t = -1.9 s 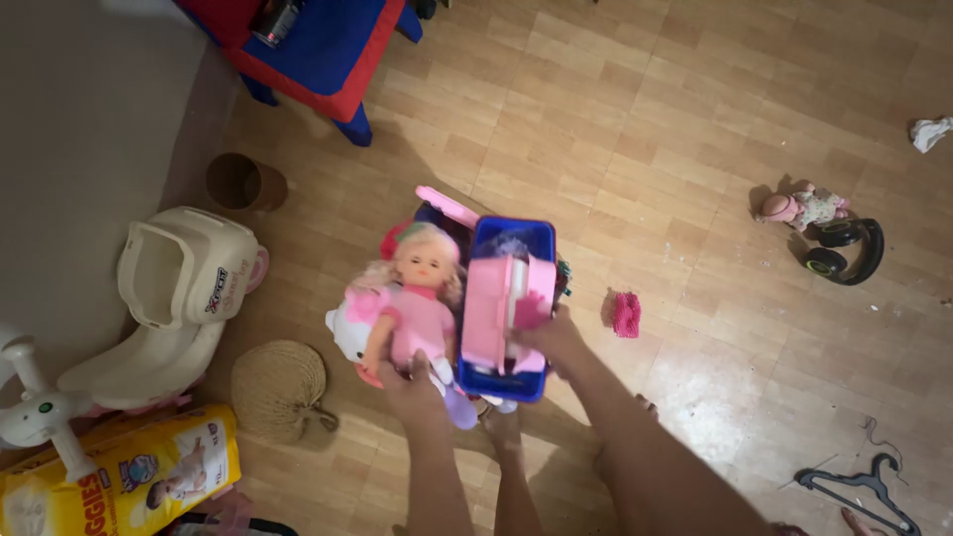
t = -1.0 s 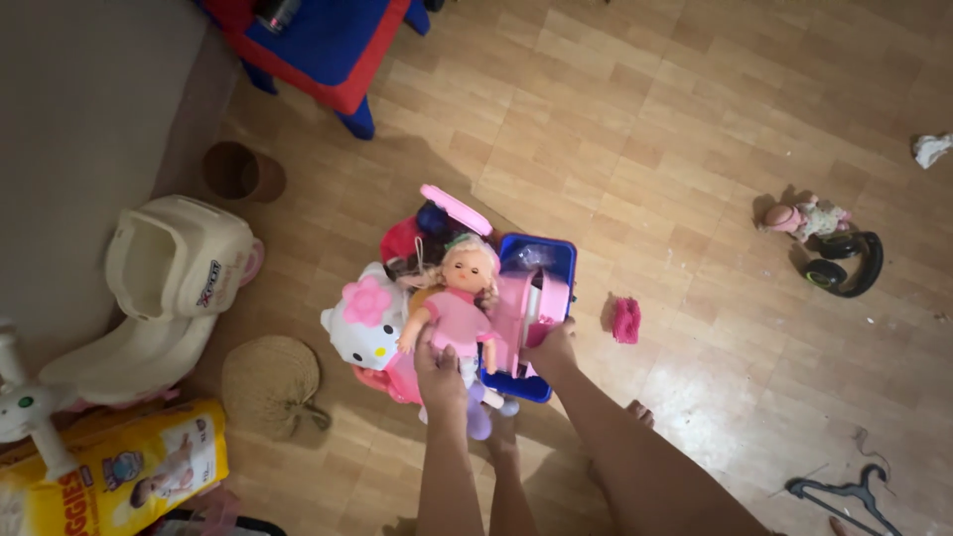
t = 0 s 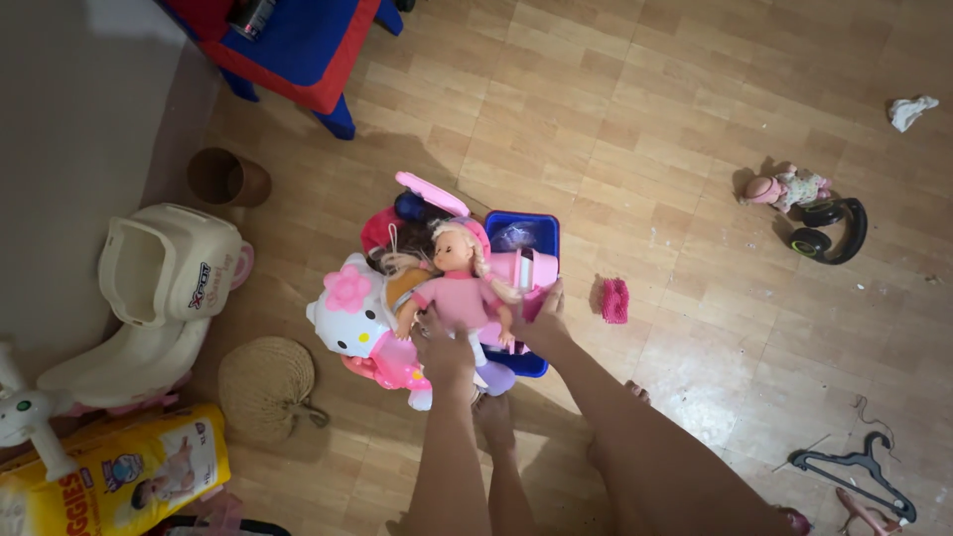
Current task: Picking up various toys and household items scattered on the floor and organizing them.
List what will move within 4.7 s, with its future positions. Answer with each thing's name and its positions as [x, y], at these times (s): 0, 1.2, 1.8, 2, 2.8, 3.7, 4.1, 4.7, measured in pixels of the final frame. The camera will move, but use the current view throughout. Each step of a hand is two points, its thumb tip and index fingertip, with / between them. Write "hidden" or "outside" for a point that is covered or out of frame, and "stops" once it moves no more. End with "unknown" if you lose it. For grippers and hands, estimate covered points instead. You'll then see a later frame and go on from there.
blue basket with pink toy case: [520, 292] [486, 299] stops
black headphones: [831, 231] [831, 231] [831, 231] [831, 231] [831, 231] [835, 271] [867, 258] [848, 240]
small baby doll in floral outfit: [789, 188] [789, 188] [789, 188] [789, 188] [789, 188] [789, 188] [789, 188] [765, 218]
left hand: [463, 324]/[427, 305] [760, 400]/[758, 389] [934, 415]/[924, 408] [941, 384]/[932, 377] [835, 244]/[816, 240] [814, 248]/[803, 240] [804, 255]/[793, 247] [734, 234]/[726, 207]
right hand: [502, 317]/[566, 283] [743, 399]/[780, 375] [946, 451]/outside outside [822, 293]/[801, 295] [815, 295]/[822, 290] [896, 265]/[855, 258] [830, 240]/[838, 247]

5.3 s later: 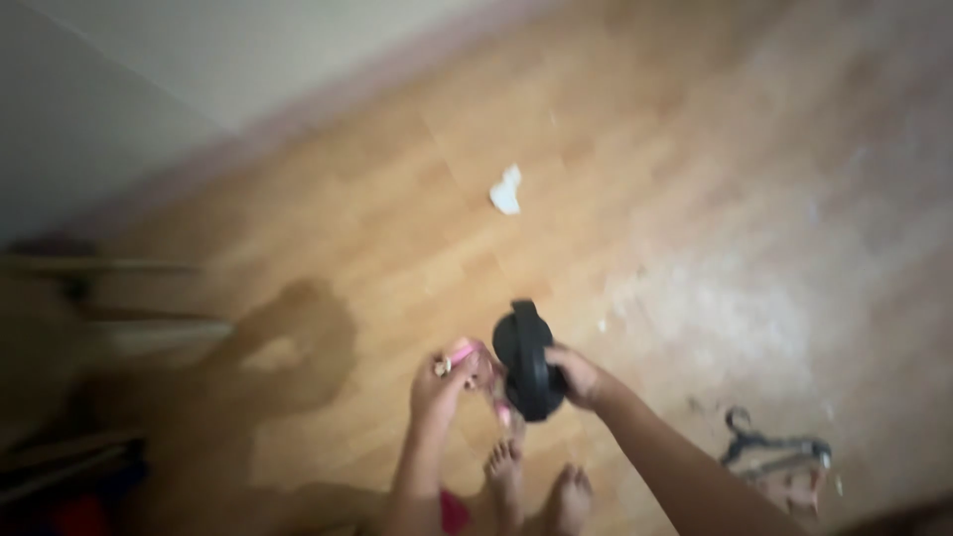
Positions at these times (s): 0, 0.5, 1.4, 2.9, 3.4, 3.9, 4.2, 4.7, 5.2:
black headphones: [527, 360] outside outside outside outside outside outside outside hidden
small baby doll in floral outfit: [479, 375] outside outside outside outside outside outside outside outside
left hand: [472, 366]/[454, 350] outside unknown
right hand: [534, 351]/[512, 347] outside outside outside outside outside outside outside outside

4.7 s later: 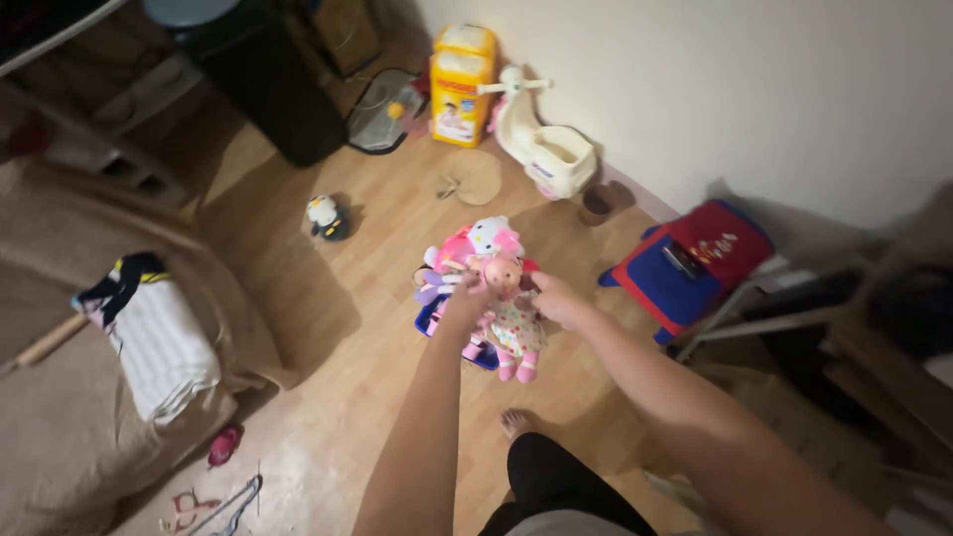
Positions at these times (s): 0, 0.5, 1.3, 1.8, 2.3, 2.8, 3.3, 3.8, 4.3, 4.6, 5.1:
small baby doll in floral outfit: [512, 319] [494, 300] [495, 294] [485, 289] [479, 277] [489, 269] [492, 254] stops
left hand: [494, 288]/[476, 276] [485, 276]/[472, 278] [483, 284]/[472, 285] [477, 285]/[465, 277] [477, 268]/[468, 264] [486, 272]/[481, 270] [482, 260]/[473, 253] [449, 308]/[447, 295] [344, 367]/[345, 349] [228, 420]/[232, 398] [171, 327]/[185, 309]
right hand: [514, 303]/[510, 282] [501, 274]/[490, 263] [489, 260]/[485, 259] [490, 271]/[480, 261] [483, 268]/[481, 260] [500, 273]/[478, 260] [502, 262]/[479, 259] [477, 272]/[466, 270] [398, 294]/[389, 289] [297, 337]/[291, 331] [260, 265]/[256, 260]

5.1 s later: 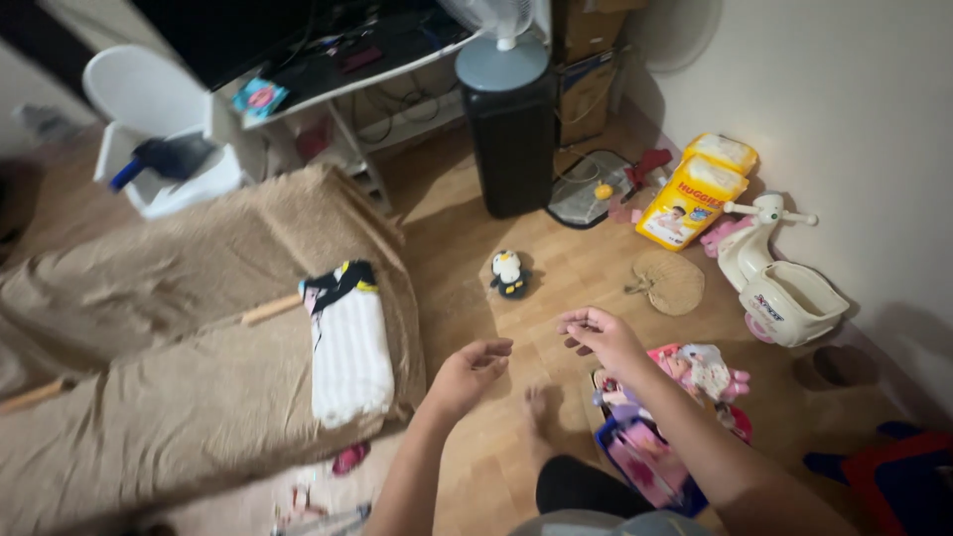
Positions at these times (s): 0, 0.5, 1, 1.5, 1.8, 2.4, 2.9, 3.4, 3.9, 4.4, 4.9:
penguin plush toy: [509, 274] [509, 274] [509, 274] [509, 274] [509, 274] [504, 264] [512, 272] [579, 278] [635, 332] [671, 390] [679, 389]
left hand: [504, 362]/[509, 346] [511, 224]/[521, 217] [487, 184]/[499, 185] [486, 222]/[493, 223] [490, 232]/[495, 234] [501, 256]/[505, 256] [497, 258]/[495, 259] [569, 272]/[581, 269] [634, 325]/[639, 326] [670, 382]/[692, 372] [670, 383]/[709, 362]
right hand: [572, 327]/[563, 318] [565, 227]/[560, 221] [524, 207]/[533, 207] [505, 238]/[515, 239] [507, 259]/[510, 266] [508, 277]/[512, 285] [513, 282]/[509, 282] [549, 294]/[553, 290] [600, 359]/[598, 364] [649, 414]/[669, 445] [658, 401]/[677, 438]

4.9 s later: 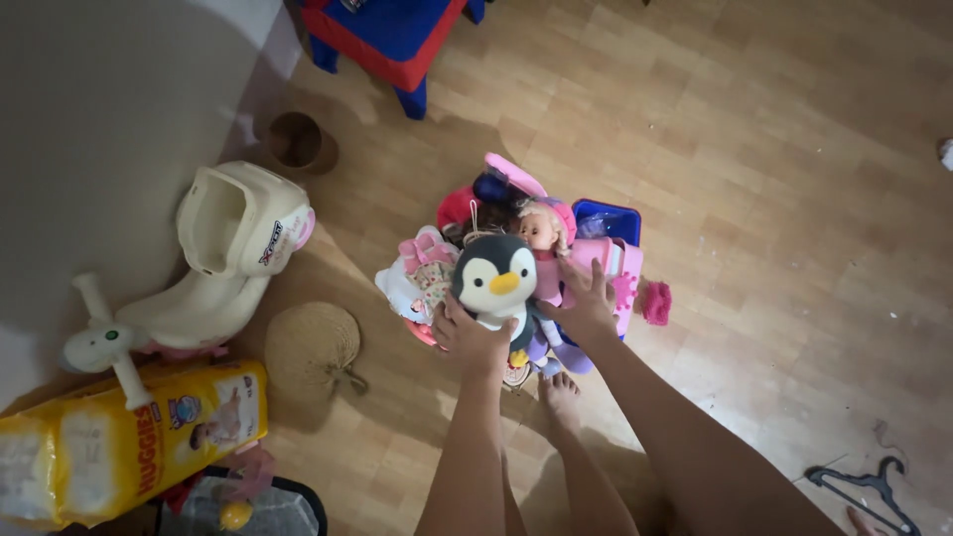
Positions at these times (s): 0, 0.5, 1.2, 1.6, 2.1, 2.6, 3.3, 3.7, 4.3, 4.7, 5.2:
penguin plush toy: [499, 295] [474, 269] stops
woven straw hand fan: [313, 354] [313, 354] [313, 354] [313, 354] [324, 322] [302, 319] [250, 425] outside outside outside outside
left hand: [517, 322]/[445, 293] [524, 334]/[446, 294] [326, 370]/[316, 353] [272, 372]/[276, 367] [309, 345]/[306, 338] [296, 354]/[278, 328] [141, 471]/[161, 455] outside outside outside outside
right hand: [539, 312]/[565, 261] [518, 337]/[541, 280] [343, 346]/[357, 328] [328, 355]/[343, 347] [348, 325]/[356, 324] [320, 310]/[320, 315] [275, 468]/[270, 443] outside outside outside outside

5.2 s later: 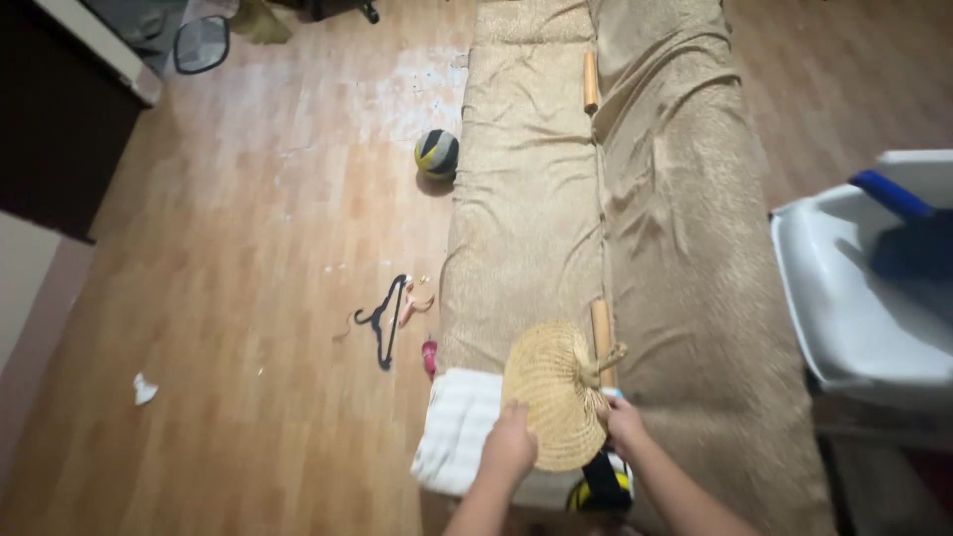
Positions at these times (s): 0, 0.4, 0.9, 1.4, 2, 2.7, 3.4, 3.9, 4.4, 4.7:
woven straw hand fan: [554, 395] [544, 360] [542, 363] [542, 363] [542, 363] hidden hidden hidden hidden hidden
left hand: [527, 432]/[521, 401] [542, 390]/[540, 370] [553, 397]/[551, 384] [510, 504]/[502, 481] outside outside outside outside outside outside
right hand: [595, 397]/[593, 387] [584, 369]/[585, 364] [563, 385]/[561, 373] [530, 446]/[518, 438] outside outside outside outside outside outside

